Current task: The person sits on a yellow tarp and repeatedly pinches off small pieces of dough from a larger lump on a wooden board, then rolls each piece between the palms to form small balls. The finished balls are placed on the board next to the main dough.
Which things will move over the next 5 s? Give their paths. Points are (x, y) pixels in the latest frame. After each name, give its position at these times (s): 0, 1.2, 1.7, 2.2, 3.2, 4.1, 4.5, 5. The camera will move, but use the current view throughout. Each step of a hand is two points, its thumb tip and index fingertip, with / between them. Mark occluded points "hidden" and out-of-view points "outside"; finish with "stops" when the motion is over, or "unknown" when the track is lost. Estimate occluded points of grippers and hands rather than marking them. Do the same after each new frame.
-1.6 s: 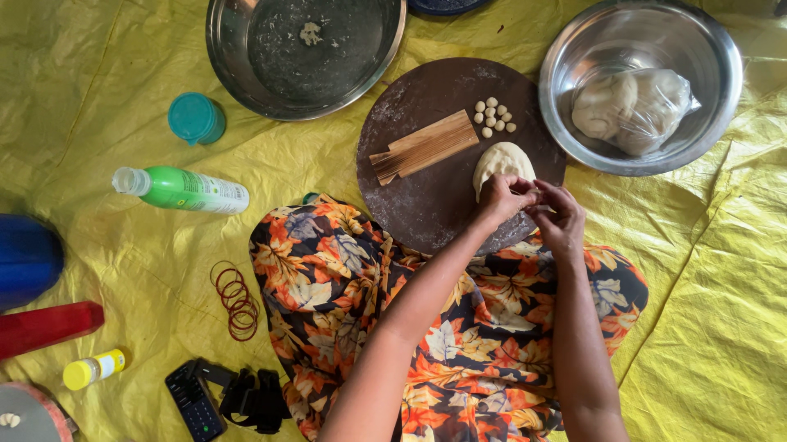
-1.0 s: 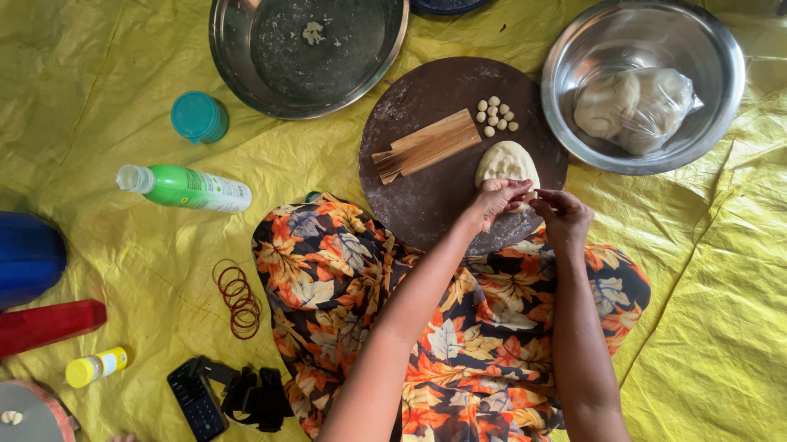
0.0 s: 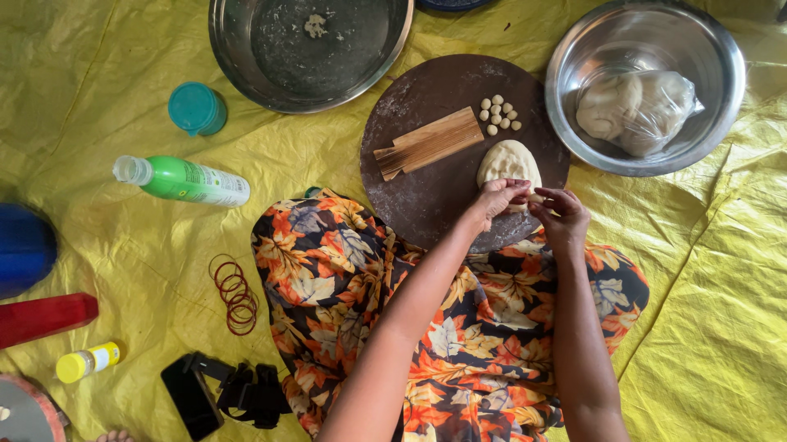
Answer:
left hand: (530, 186)/(528, 186) (526, 188)/(527, 186) (526, 189)/(527, 186) (527, 189)/(527, 186) (528, 192)/(525, 194) (513, 202)/(512, 197) (506, 198)/(508, 195) (499, 189)/(502, 183)
right hand: (530, 205)/(536, 190) (556, 192)/(551, 187) (557, 191)/(549, 186) (541, 201)/(544, 191) (530, 204)/(528, 196) (517, 207)/(517, 201) (543, 205)/(538, 209) (523, 199)/(526, 196)

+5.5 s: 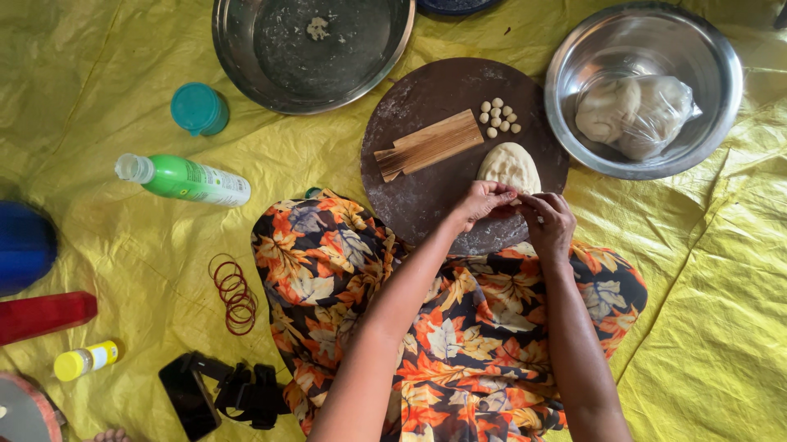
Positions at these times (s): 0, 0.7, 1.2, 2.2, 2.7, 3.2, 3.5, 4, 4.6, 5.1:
small dough ball: (521, 198) (532, 204) (575, 174) (518, 134) stops
small dough ball: (512, 194) (518, 199) (510, 175) (498, 132) stops
left hand: (514, 195)/(516, 194) (518, 205)/(521, 198) (504, 168)/(512, 174) (500, 135)/(503, 135) (535, 180)/(523, 169) (525, 191)/(536, 188) (522, 193)/(531, 193) (530, 188)/(533, 188) (522, 191)/(532, 190) (547, 198)/(551, 186)
right hand: (519, 206)/(523, 195) (525, 206)/(525, 207) (567, 193)/(575, 178) (521, 204)/(540, 190) (572, 188)/(573, 185) (548, 190)/(547, 197) (546, 192)/(548, 194) (544, 196)/(551, 213) (553, 194)/(553, 184) (548, 201)/(568, 178)

